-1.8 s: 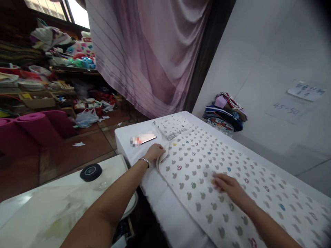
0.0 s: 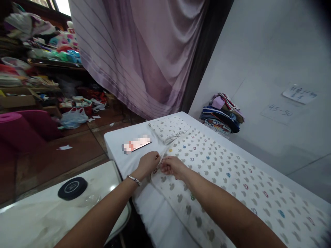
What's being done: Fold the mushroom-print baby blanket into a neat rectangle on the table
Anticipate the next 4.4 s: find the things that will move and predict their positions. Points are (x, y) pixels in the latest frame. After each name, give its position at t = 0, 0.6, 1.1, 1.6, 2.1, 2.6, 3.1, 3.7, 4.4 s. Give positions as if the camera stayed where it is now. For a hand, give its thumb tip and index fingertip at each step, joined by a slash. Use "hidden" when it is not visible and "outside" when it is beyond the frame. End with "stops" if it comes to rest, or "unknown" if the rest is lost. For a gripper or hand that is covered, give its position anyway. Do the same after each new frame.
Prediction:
mushroom-print baby blanket: (233, 183) (233, 182) (233, 181) (232, 181) (231, 176) (234, 178) stops
left hand: (159, 157)/(159, 160) (172, 148)/(171, 148) (170, 137)/(169, 141) (172, 143)/(170, 144) (171, 136)/(170, 138) (182, 136)/(179, 138) (178, 135)/(176, 137) (179, 135)/(176, 135) (179, 131)/(178, 131)
right hand: (163, 161)/(162, 161) (211, 174)/(210, 174) (217, 177)/(214, 176) (211, 171)/(207, 171) (213, 172)/(210, 167) (213, 172)/(209, 167) (213, 172)/(209, 167) (213, 173)/(208, 167) (212, 170)/(207, 163)

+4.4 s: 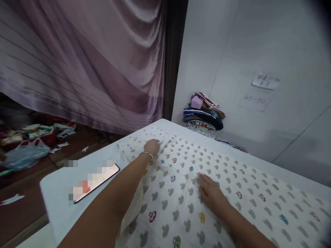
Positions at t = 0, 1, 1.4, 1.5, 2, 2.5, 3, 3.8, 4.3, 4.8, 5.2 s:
mushroom-print baby blanket: (228, 189) (227, 186) (226, 185) (226, 185) (225, 185) (265, 221) (264, 226) (255, 229) (251, 231) (246, 225) (246, 228)
left hand: (157, 145)/(157, 146) (165, 140)/(163, 141) (164, 137)/(163, 138) (165, 136)/(164, 138) (174, 141)/(176, 140) (186, 173)/(189, 172) (188, 170)/(188, 172) (171, 173)/(174, 173) (165, 175)/(171, 169) (170, 177)/(173, 173) (172, 173)/(170, 174)
right hand: (202, 188)/(196, 178) (188, 180)/(186, 171) (189, 179)/(186, 171) (188, 179)/(186, 171) (189, 179)/(186, 170) (191, 182)/(189, 173) (205, 180)/(203, 169) (209, 169)/(206, 168) (209, 169)/(203, 165) (205, 166)/(198, 165) (201, 169)/(195, 166)

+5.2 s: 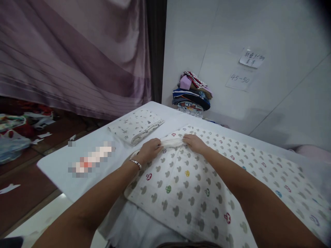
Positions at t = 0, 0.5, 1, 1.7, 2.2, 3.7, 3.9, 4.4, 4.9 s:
mushroom-print baby blanket: (217, 176) (218, 175) (220, 176) (223, 179) (229, 175) (204, 173) (204, 174) (209, 176) (210, 177)
left hand: (162, 147)/(161, 148) (161, 144)/(159, 145) (163, 148)/(161, 150) (172, 157)/(172, 158) (176, 155)/(177, 154) (129, 165)/(131, 165) (127, 165)/(129, 165) (136, 178)/(139, 177) (142, 186)/(144, 187)
right hand: (187, 143)/(182, 141) (185, 144)/(183, 144) (190, 141)/(189, 143) (195, 144)/(192, 145) (184, 156)/(178, 151) (178, 145)/(175, 145) (179, 144)/(175, 144) (181, 143)/(176, 141) (181, 144)/(177, 142)

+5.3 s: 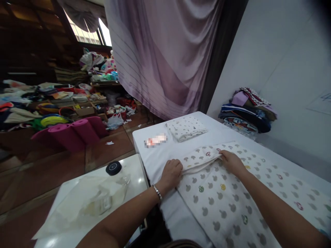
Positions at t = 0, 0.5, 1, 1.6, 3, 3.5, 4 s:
mushroom-print baby blanket: (243, 193) (251, 204) (253, 201) (254, 201) (285, 210) (286, 215) (258, 217)
left hand: (179, 170)/(182, 171) (182, 170)/(183, 169) (179, 172)/(181, 168) (177, 171)/(180, 171) (182, 179)/(178, 177) unknown
right hand: (222, 156)/(218, 154) (223, 155)/(219, 152) (224, 153)/(220, 151) (224, 155)/(220, 153) (223, 157)/(219, 155) (218, 162)/(216, 156) (236, 160)/(234, 159)

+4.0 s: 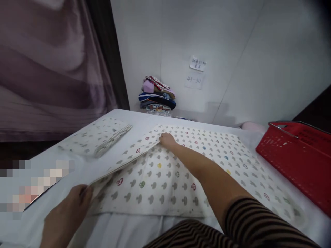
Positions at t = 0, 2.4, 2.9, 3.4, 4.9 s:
mushroom-print baby blanket: (184, 169) (219, 159) (230, 169) (235, 170) (228, 169)
left hand: (91, 188)/(87, 194) (262, 187)/(268, 186) (193, 156)/(185, 155) (205, 199)/(196, 183) (200, 213)/(198, 210)
right hand: (162, 141)/(161, 141) (242, 140)/(241, 136) unknown

